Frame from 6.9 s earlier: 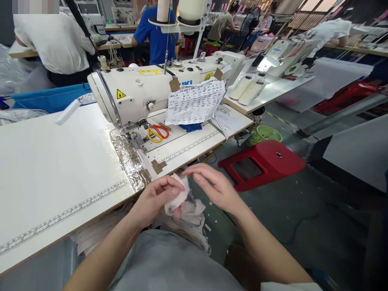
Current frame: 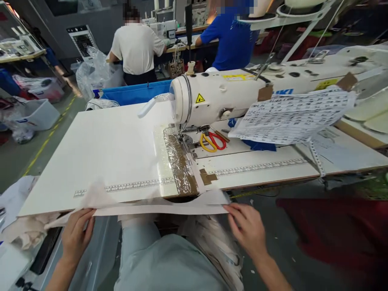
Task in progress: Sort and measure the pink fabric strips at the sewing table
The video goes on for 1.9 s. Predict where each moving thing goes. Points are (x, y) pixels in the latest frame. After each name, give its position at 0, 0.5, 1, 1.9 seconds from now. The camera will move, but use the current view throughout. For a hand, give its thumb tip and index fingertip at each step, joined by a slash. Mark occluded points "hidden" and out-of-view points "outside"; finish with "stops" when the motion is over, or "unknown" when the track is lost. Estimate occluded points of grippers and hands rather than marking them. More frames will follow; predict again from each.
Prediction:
bundle of pink fabric strips: (194, 233) (156, 212) (161, 217) (201, 234)
left hand: (93, 214)/(95, 211) (123, 226)/(123, 206) unknown
right hand: (229, 210)/(221, 204) (163, 227)/(159, 201) (150, 232)/(152, 219) (225, 278)/(225, 259)

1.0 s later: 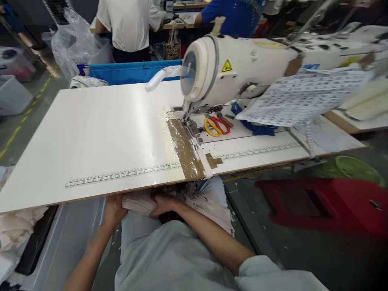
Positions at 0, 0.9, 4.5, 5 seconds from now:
bundle of pink fabric strips: (159, 204) (197, 215) hidden hidden
right hand: (152, 218)/(153, 206) (226, 252)/(225, 236) unknown

